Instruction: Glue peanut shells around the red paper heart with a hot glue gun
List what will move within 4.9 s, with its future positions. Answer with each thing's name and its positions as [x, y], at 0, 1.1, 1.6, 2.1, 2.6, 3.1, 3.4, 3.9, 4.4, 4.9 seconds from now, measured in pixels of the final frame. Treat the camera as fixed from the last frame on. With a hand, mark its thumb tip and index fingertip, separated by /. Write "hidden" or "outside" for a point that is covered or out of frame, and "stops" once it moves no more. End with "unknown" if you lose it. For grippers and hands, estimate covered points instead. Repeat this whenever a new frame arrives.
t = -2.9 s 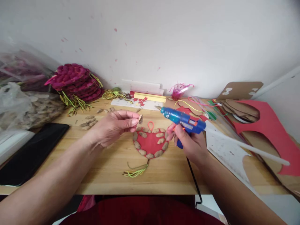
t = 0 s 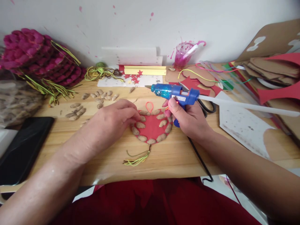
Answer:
blue hot glue gun: [175, 94] [175, 94] [174, 94] [175, 94] [174, 93] [179, 92] [180, 91] [182, 90] stops
left hand: [136, 116]/[139, 122] [137, 121]/[142, 125] [137, 120]/[143, 125] [130, 136]/[145, 125] [137, 138]/[145, 126] [136, 137]/[146, 126] [137, 138]/[144, 126] [140, 138]/[145, 127] stops
right hand: [168, 98]/[167, 111] [168, 98]/[166, 109] [168, 98]/[166, 109] [171, 99]/[166, 108] [171, 99]/[167, 109] [174, 95]/[167, 106] [176, 94]/[167, 106] [178, 92]/[169, 104] stops

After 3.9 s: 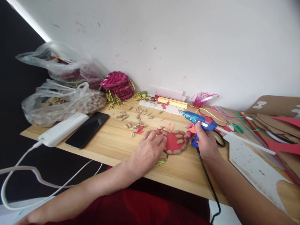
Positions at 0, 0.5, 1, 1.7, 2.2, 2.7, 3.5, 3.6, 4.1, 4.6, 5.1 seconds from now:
left hand: [161, 147]/[166, 140] [163, 147]/[166, 139] [162, 147]/[165, 139] [160, 146]/[166, 139] [161, 146]/[166, 139] [162, 147]/[166, 139] [139, 107]/[136, 111] [138, 111]/[131, 116] [126, 122]/[128, 124] [128, 118]/[129, 121] [142, 118]/[135, 118]

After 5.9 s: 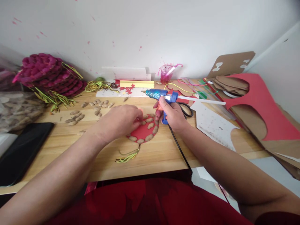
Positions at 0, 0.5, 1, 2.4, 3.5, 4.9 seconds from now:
peanut shell: hidden hidden hidden [90, 104] [141, 121] [141, 122]
left hand: [139, 121]/[138, 122] [135, 116]/[138, 118] [134, 120]/[137, 121] [88, 103]/[90, 105] [140, 120]/[137, 123] [129, 104]/[124, 111]

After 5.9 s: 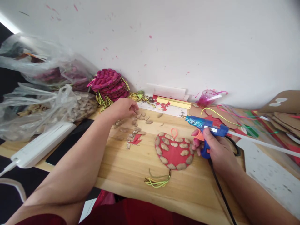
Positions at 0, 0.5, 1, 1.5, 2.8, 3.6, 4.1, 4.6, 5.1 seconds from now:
peanut shell: hidden hidden hidden [137, 114] [175, 150] stops
left hand: [133, 112]/[137, 110] [131, 114]/[134, 113] [133, 112]/[136, 112] [133, 113]/[137, 113] [173, 147]/[171, 147] [173, 146]/[171, 147] unknown
right hand: [201, 126]/[195, 136] [201, 126]/[194, 135] [201, 126]/[197, 137] [203, 127]/[195, 135] [208, 125]/[196, 134] stops

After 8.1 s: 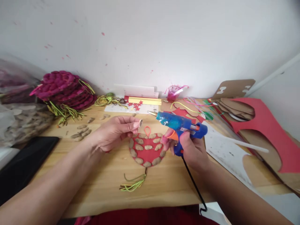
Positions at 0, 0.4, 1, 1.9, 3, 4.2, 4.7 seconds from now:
blue hot glue gun: [181, 124] [174, 131] [173, 132] [173, 131] [174, 132] [171, 134] [171, 134]
right hand: [180, 131]/[169, 138] [172, 139]/[164, 143] [170, 138]/[163, 145] [171, 138]/[165, 146] [171, 138]/[165, 146] [168, 141]/[167, 149] [168, 141]/[167, 150]

